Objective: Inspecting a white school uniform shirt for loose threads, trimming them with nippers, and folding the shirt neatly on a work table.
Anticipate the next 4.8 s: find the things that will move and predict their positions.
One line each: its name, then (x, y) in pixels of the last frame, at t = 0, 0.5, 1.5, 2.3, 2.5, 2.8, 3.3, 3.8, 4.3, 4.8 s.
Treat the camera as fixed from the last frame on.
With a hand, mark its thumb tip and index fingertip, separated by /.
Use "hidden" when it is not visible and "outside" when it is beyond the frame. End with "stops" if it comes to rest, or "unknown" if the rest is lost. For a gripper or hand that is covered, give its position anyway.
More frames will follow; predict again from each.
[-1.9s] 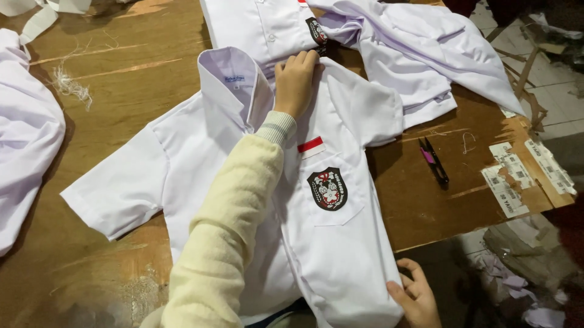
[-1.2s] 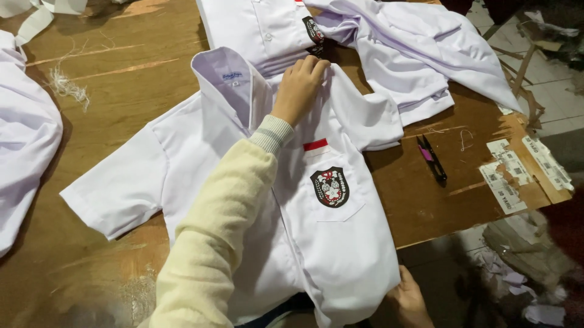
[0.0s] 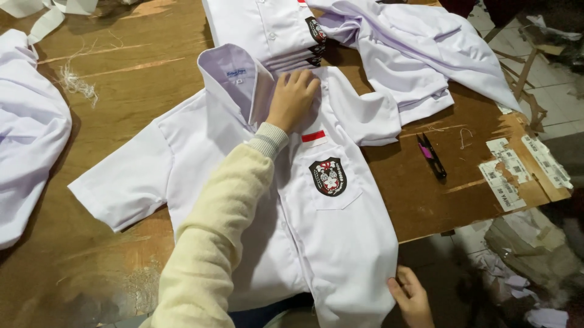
white short-sleeved uniform shirt: (277, 187) (275, 189) (263, 180) (266, 178) (265, 182) (265, 182) (265, 182) (271, 184) (270, 179) (269, 179)
left hand: (317, 93)/(315, 85) (315, 104)/(317, 87) (308, 225)/(317, 193) (308, 225)/(316, 193) (309, 231)/(316, 193) (311, 243)/(317, 196) (277, 129)/(253, 110) (234, 102)/(238, 105) (232, 103)/(236, 107) (241, 114)/(246, 110)
right hand: (394, 278)/(391, 272) (392, 291)/(388, 285) (418, 126)/(429, 112) (413, 102)/(420, 94) (387, 101)/(410, 78) (346, 126)/(364, 110) (319, 117)/(319, 86) (279, 101)/(281, 89) (259, 126)/(271, 123) (265, 127)/(269, 126)

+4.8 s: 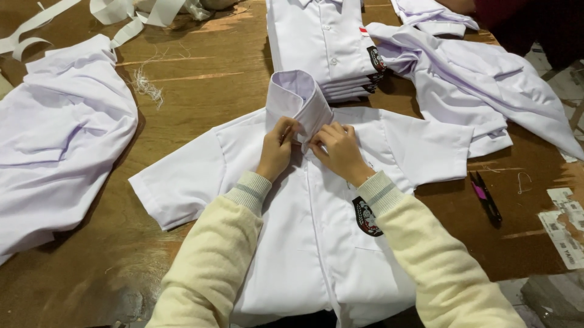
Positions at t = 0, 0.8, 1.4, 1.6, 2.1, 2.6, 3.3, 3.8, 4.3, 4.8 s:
black and purple thread nippers: (485, 199) (485, 199) (485, 199) (487, 193) (501, 189) (401, 144) (332, 138) (325, 139) stops
left hand: (292, 131)/(298, 128) (309, 148)/(308, 114) (315, 153)/(310, 117) (313, 153)/(307, 117) (313, 154)/(305, 117) (309, 150)/(316, 129) (311, 148)/(312, 124) stops
right hand: (311, 145)/(316, 145) (319, 143)/(319, 138) (457, 181)/(480, 173) (464, 195)/(487, 192) (479, 187)/(498, 186) (394, 143)/(398, 128) (325, 142)/(327, 126) (324, 144)/(322, 129) stops

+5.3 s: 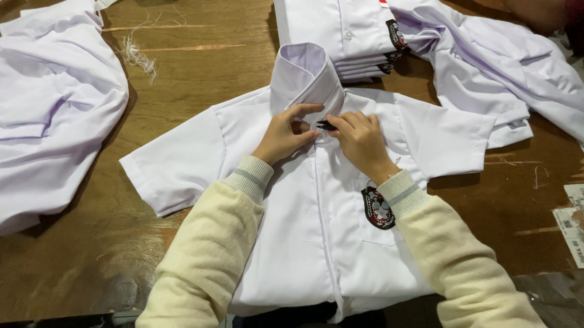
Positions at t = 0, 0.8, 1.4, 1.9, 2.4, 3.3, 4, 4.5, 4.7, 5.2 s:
black and purple thread nippers: (330, 127) (330, 126) (350, 121) (340, 136) (356, 133) (357, 139) (357, 128) (369, 128) (374, 146) (347, 161)
left hand: (316, 136)/(317, 109) (317, 138)/(317, 111) (317, 137)/(317, 109) (324, 132)/(320, 104) (321, 127)/(318, 103) (318, 124)/(320, 106) (326, 172)/(327, 161) (326, 171)/(332, 158) (326, 172)/(331, 154) (325, 170)/(330, 148)
right hand: (329, 130)/(328, 118) (329, 128)/(329, 122) (335, 124)/(342, 108) (320, 139)/(327, 128) (338, 143)/(339, 131) (346, 160)/(343, 147) (337, 143)/(341, 131) (362, 136)/(360, 119) (364, 158)/(357, 139) (343, 171)/(339, 156)

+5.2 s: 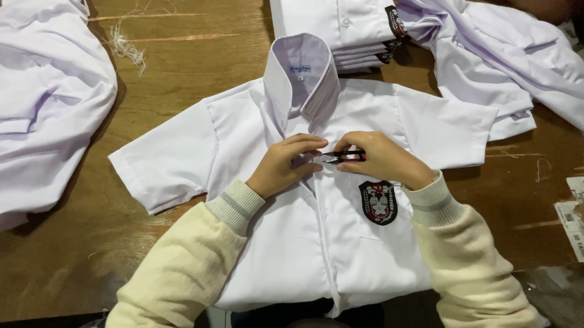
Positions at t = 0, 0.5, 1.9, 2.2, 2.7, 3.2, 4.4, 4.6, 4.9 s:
black and purple thread nippers: (344, 157) (344, 157) (340, 158) (352, 146) (359, 125) (361, 124) (358, 124) (350, 134) (342, 144)
left hand: (321, 167)/(327, 144) (321, 165)/(326, 140) (321, 166)/(328, 139) (321, 166)/(326, 133) (272, 123)/(277, 103) (158, 66)/(132, 18) (319, 170)/(318, 159) (318, 170)/(318, 156) (311, 166)/(313, 161)
right hand: (340, 168)/(336, 151) (336, 167)/(334, 155) (333, 165)/(330, 156) (342, 156)/(339, 141) (350, 124)/(352, 114) (354, 120)/(356, 117) (344, 130)/(347, 116) (335, 150)/(337, 131) (329, 152)/(335, 140)

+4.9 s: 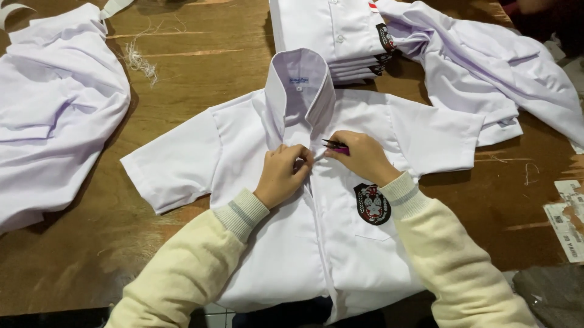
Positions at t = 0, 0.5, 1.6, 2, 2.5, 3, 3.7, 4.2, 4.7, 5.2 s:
black and purple thread nippers: (338, 147) (337, 141) (339, 157) (336, 159) (337, 160) (343, 155) (326, 153) (328, 152) (335, 152) (336, 161)
left hand: (309, 167)/(310, 163) (316, 173)/(308, 166) (315, 168)/(311, 169) (316, 168)/(312, 170) (319, 170)/(317, 170) (317, 168)/(313, 170) (314, 172)/(313, 171) (315, 171)/(313, 163) (316, 177)/(309, 157) (315, 176)/(308, 156)
right hand: (326, 155)/(331, 144) (326, 146)/(332, 139) (328, 165)/(327, 149) (330, 163)/(333, 154) (332, 164)/(334, 157) (336, 163)/(336, 150) (319, 155)/(320, 145) (319, 152)/(320, 144) (323, 157)/(326, 143) (328, 166)/(330, 156)

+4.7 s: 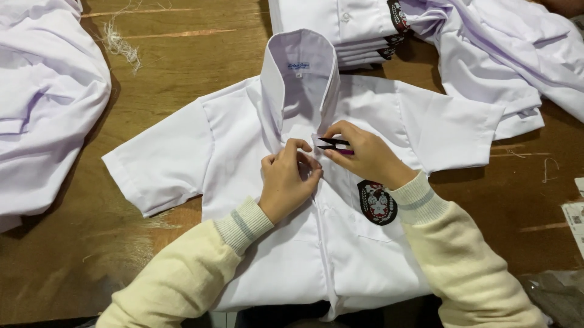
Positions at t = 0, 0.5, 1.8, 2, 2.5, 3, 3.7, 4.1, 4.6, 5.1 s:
black and purple thread nippers: (339, 147) (339, 156) (333, 156) (333, 156) (332, 156) (355, 139) (337, 154) (364, 146) (353, 191) (345, 195)
left hand: (318, 174)/(310, 153) (317, 173)/(309, 151) (317, 173)/(311, 152) (317, 173)/(311, 151) (317, 173)/(311, 152) (321, 170)/(316, 153) (328, 180)/(327, 180) (322, 169)/(323, 168) (323, 174)/(325, 179) (322, 172)/(326, 182)
right hand: (326, 153)/(329, 137) (330, 162)/(333, 151) (325, 158)/(329, 153) (324, 158)/(329, 154) (325, 158)/(330, 154) (343, 143)/(343, 131) (336, 161)/(324, 149) (349, 155)/(347, 141) (340, 203)/(340, 189) (336, 205)/(338, 194)

